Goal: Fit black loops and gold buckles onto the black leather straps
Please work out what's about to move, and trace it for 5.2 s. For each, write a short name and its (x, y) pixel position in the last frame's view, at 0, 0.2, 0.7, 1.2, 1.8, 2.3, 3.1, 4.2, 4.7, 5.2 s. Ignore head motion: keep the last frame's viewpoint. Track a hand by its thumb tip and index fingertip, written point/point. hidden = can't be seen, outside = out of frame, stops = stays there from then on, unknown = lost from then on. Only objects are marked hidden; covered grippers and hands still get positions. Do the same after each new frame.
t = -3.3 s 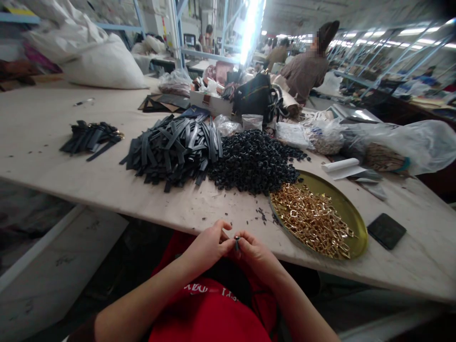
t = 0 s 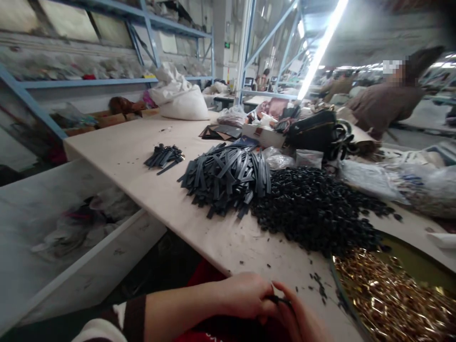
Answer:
black leather strap: (274, 298) (270, 263) (255, 256) (262, 256) stops
black leather strap: hidden hidden hidden (282, 295) (260, 286) (265, 238) (278, 320) (269, 277) (282, 294) (292, 335)
small black loop: hidden hidden hidden hidden hidden (299, 238) (298, 280) (306, 282) (307, 293) hidden
left hand: (280, 315)/(267, 319) (272, 251)/(263, 247) (241, 200)/(241, 201) (277, 307)/(282, 302) (278, 270)/(280, 264) (270, 237)/(278, 233) (262, 316)/(283, 336) (267, 293)/(278, 295) (273, 303)/(267, 319) outside
right hand: (278, 293)/(271, 279) (279, 268)/(275, 264) (279, 268)/(279, 259) (296, 283)/(291, 273) (298, 240)/(296, 237) (295, 238)/(297, 238) (302, 279)/(296, 283) (312, 284)/(307, 281) (310, 295)/(308, 294) (303, 329)/(303, 326)

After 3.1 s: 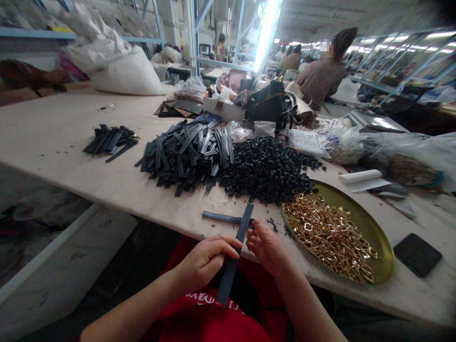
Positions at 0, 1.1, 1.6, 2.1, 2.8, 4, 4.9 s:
black leather strap: (236, 253) (232, 230) (241, 237) (248, 260) (249, 210) (246, 228) (247, 214)
small black loop: (252, 223) (259, 224) (259, 230) hidden hidden hidden hidden
small black loop: hidden hidden hidden hidden (274, 194) (266, 211) (266, 211)
left hand: (224, 255)/(239, 261) (231, 241)/(240, 240) (235, 245)/(231, 258) (248, 269)/(252, 274) (249, 216)/(245, 226) (242, 234)/(241, 243) (250, 220)/(248, 225)
right hand: (254, 221)/(251, 226) (262, 223)/(261, 223) (260, 231)/(260, 232) (254, 252)/(256, 252) (276, 192)/(278, 193) (293, 210)/(291, 212) (253, 226)/(251, 213)

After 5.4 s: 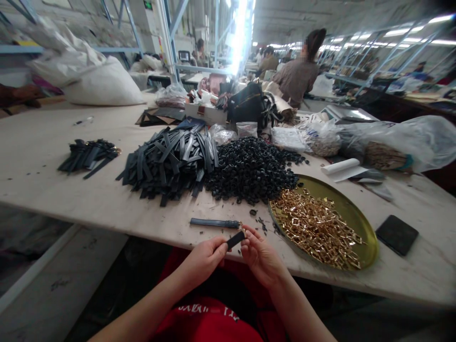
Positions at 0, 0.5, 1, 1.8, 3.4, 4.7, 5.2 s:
black leather strap: (234, 240) (232, 256) (233, 248) (239, 247) (234, 221) hidden hidden
gold buckle: (244, 235) (239, 255) (238, 250) (232, 250) hidden hidden hidden
small black loop: (253, 212) (253, 212) (253, 212) (253, 212) (243, 220) hidden hidden
left hand: (227, 242)/(228, 255) (226, 260)/(222, 272) (230, 250)/(229, 262) (234, 253)/(232, 266) (234, 223)/(231, 230) unknown
right hand: (247, 233)/(246, 226) (243, 246)/(240, 244) (241, 237)/(237, 230) (238, 248)/(234, 245) (246, 215)/(246, 218) unknown

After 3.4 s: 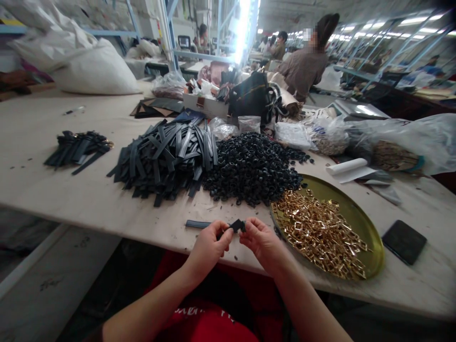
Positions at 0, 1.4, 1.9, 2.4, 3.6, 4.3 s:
black leather strap: (233, 227) hidden hidden (227, 285) (217, 225) (211, 221)

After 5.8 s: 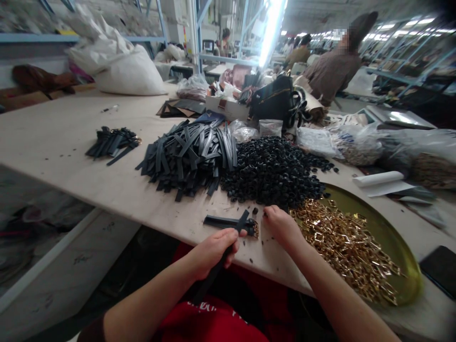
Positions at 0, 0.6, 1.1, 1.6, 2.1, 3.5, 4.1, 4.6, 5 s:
black leather strap: (224, 254) (247, 252) (255, 250) (257, 235) (260, 239) (246, 226) (244, 236) (240, 244) (244, 242)
gold buckle: hidden hidden hidden hidden (299, 227) (255, 233) (255, 245) (252, 256) (256, 253)
left hand: (240, 232)/(247, 235) (243, 258)/(240, 271) (252, 253)/(255, 245) (254, 238)/(254, 247) (263, 247)/(263, 251) (255, 234)/(252, 237) (253, 244)/(250, 249) (245, 253)/(243, 258) (250, 248)/(247, 254)
right hand: (267, 217)/(264, 215) (260, 248)/(260, 244) (253, 252)/(254, 242) (313, 222)/(310, 225) (304, 226)/(301, 229) (257, 235)/(252, 232) (254, 247)/(253, 247) (248, 267)/(247, 268) (250, 263)/(249, 269)

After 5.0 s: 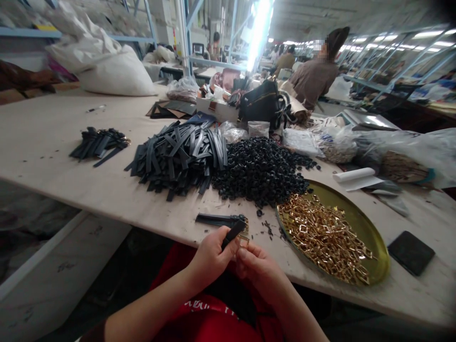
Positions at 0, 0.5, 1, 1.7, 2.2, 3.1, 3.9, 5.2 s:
black leather strap: (232, 234) (238, 227) (242, 253) (239, 255) (248, 242) (239, 230) (239, 250) (244, 279)
gold buckle: (243, 242) (242, 236) (239, 254) (232, 253) (239, 242) hidden hidden (263, 275)
small black loop: (259, 213) (259, 213) (259, 213) (259, 213) (259, 213) (247, 228) (241, 250) hidden
left hand: (238, 239)/(236, 245) (238, 232)/(240, 242) (238, 258)/(240, 269) (237, 259)/(232, 270) (247, 246)/(235, 255) (241, 234)/(241, 243) (238, 249)/(235, 238) (245, 288)/(245, 282)
right hand: (238, 251)/(237, 258) (245, 237)/(245, 233) (244, 252)/(244, 252) (240, 256)/(241, 263) (242, 244)/(245, 249) (251, 227)/(249, 228) (244, 245)/(239, 245) (252, 275)/(242, 272)

